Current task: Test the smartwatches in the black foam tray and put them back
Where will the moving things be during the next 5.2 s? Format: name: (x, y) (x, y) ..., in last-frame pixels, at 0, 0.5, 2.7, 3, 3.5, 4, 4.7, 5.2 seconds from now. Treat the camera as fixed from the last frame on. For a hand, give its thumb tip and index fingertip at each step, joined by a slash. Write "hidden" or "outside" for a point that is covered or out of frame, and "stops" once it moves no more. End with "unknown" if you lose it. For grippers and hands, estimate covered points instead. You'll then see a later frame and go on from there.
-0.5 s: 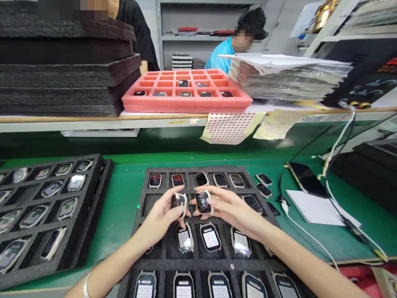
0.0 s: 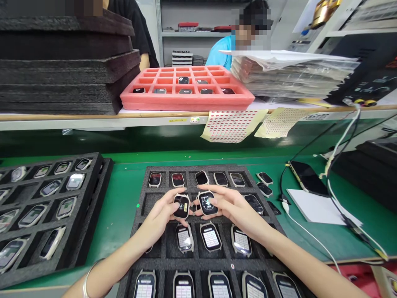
silver square smartwatch: (181, 206) (178, 205) hidden (169, 210) (180, 205) (180, 206) (174, 210) (174, 211)
silver square smartwatch: (207, 204) (203, 203) (211, 214) (210, 214) (208, 204) (209, 206) (205, 213) (205, 214)
left hand: (180, 201)/(187, 189) (188, 211)/(187, 189) unknown
right hand: (208, 198)/(198, 185) (210, 199)/(197, 183) (215, 220)/(200, 202) (213, 218)/(200, 201) (211, 200)/(199, 189) (209, 202)/(199, 188) (208, 223)/(196, 203) (208, 222)/(195, 202)

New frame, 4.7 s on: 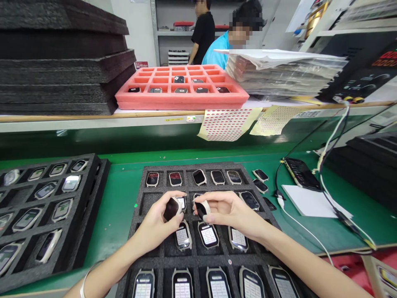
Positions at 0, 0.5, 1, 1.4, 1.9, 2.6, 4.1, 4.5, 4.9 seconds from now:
right hand: (206, 219)/(194, 201) (206, 218)/(193, 200) (206, 219)/(194, 200) (206, 221)/(194, 201) (206, 220)/(193, 201) (207, 217)/(193, 199) (205, 201)/(195, 186) (205, 210)/(193, 194) (206, 215)/(196, 199)

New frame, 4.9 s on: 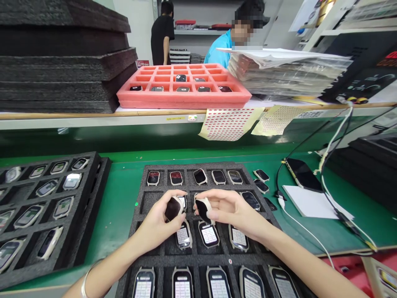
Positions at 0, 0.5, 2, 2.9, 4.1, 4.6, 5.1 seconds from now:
silver square smartwatch: (203, 210) (203, 210) (203, 210) (204, 204) (203, 203) (206, 200) (205, 205)
left hand: (183, 213)/(186, 194) (182, 214)/(186, 196) (180, 214)/(185, 198) (182, 209)/(183, 187) (185, 205)/(185, 188) (181, 200)/(186, 189) (185, 208)/(183, 186)
right hand: (207, 215)/(197, 198) (207, 216)/(198, 201) (206, 215)/(196, 201) (207, 200)/(195, 187) (208, 198)/(196, 184) (212, 193)/(200, 180) (208, 203)/(199, 190)

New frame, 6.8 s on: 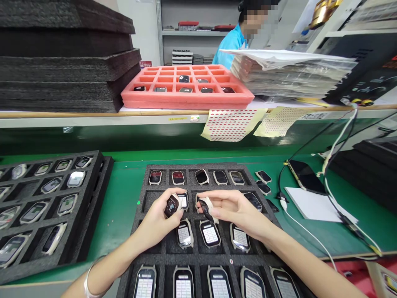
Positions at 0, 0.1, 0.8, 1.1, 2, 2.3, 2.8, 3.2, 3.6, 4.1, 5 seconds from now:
silver square smartwatch: (172, 205) (172, 206) (172, 205) (171, 205) (181, 204) (182, 205) (175, 206) (177, 205) (186, 196) (190, 195) (188, 201)
silver square smartwatch: (207, 209) (206, 208) (204, 208) (203, 206) (206, 205) (208, 207) (204, 207) (208, 209) (216, 200) (216, 195) (224, 215)
left hand: (181, 210)/(185, 193) (181, 210)/(186, 195) (181, 209)/(185, 191) (181, 208)/(184, 190) (180, 202)/(187, 188) (180, 203)/(188, 189) (185, 211)/(186, 194) (186, 210)/(188, 193) (195, 200)/(197, 183) (199, 199)/(202, 185) unknown
right hand: (209, 210)/(197, 196) (209, 210)/(198, 196) (208, 214)/(198, 198) (209, 212)/(199, 197) (207, 203)/(197, 188) (206, 203)/(197, 189) (208, 205)/(196, 187) (212, 219)/(200, 197) (221, 204)/(206, 186) (221, 201)/(210, 183) (231, 234)/(211, 206)

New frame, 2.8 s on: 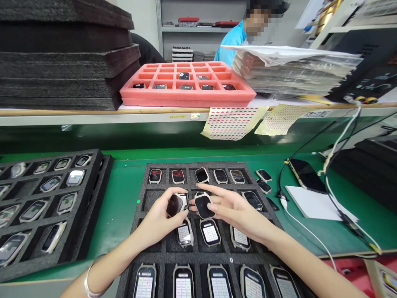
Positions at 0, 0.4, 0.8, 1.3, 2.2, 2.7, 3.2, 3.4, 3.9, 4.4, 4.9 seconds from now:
silver square smartwatch: (176, 204) (177, 204) (187, 195) (191, 194) (191, 201) (191, 205) (191, 197) (191, 199) (192, 194) (194, 193) (196, 194)
silver square smartwatch: (204, 206) (208, 208) (213, 197) (213, 192) (208, 208) (210, 203) (213, 197) (214, 198) (213, 196) stops
left hand: (186, 210)/(186, 193) (186, 209)/(188, 192) (196, 199)/(198, 181) (200, 198)/(203, 184) unknown
right hand: (208, 204)/(197, 186) (212, 218)/(200, 196) (222, 203)/(207, 185) (222, 200)/(211, 182) (232, 234)/(211, 205) (236, 230)/(213, 200) (221, 211)/(210, 191) (221, 209)/(211, 191) (220, 195)/(207, 184) (220, 189)/(207, 176) (218, 192)/(207, 177)

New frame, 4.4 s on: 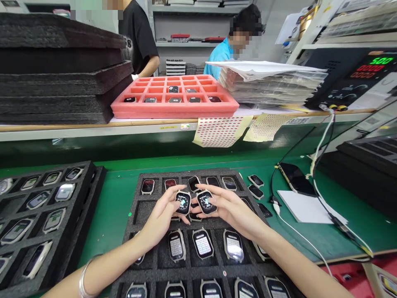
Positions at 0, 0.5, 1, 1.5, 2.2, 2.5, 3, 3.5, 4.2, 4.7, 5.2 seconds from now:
silver square smartwatch: (183, 203) (184, 203) (180, 206) (172, 212) (168, 206) (142, 206) (144, 221) (147, 226) stops
silver square smartwatch: (207, 202) (207, 203) (211, 205) (220, 207) (226, 227) stops
silver square smartwatch: (195, 216) (195, 216) (195, 216) (195, 216) (195, 216) (195, 216) (195, 216) (200, 232) (208, 218) (198, 205) (195, 207)
silver square smartwatch: (246, 202) (246, 202) (246, 202) (246, 202) (246, 202) (245, 208) (250, 227) (261, 231) (236, 201) (232, 206) (227, 209)
black foam tray of smartwatches: (200, 242) (200, 242) (200, 242) (200, 242) (200, 242) (200, 242) (197, 259) (205, 265) stops
left hand: (181, 200)/(187, 187) (183, 202)/(188, 189) (180, 213)/(183, 191) (179, 207)/(179, 196) (178, 221)/(174, 190) (148, 209)/(147, 187) (149, 233)/(148, 212) (201, 227)/(197, 227) (213, 207)/(210, 207) (208, 211)/(209, 192) (204, 214)/(206, 192)
right hand: (208, 198)/(196, 184) (205, 201)/(196, 185) (209, 219)/(199, 190) (219, 210)/(215, 189) (238, 202)/(236, 201) (239, 202)/(236, 201) (246, 223)/(242, 216) (262, 227)/(260, 228) (244, 201)/(232, 181) (241, 207)/(222, 183) (232, 211)/(219, 191)

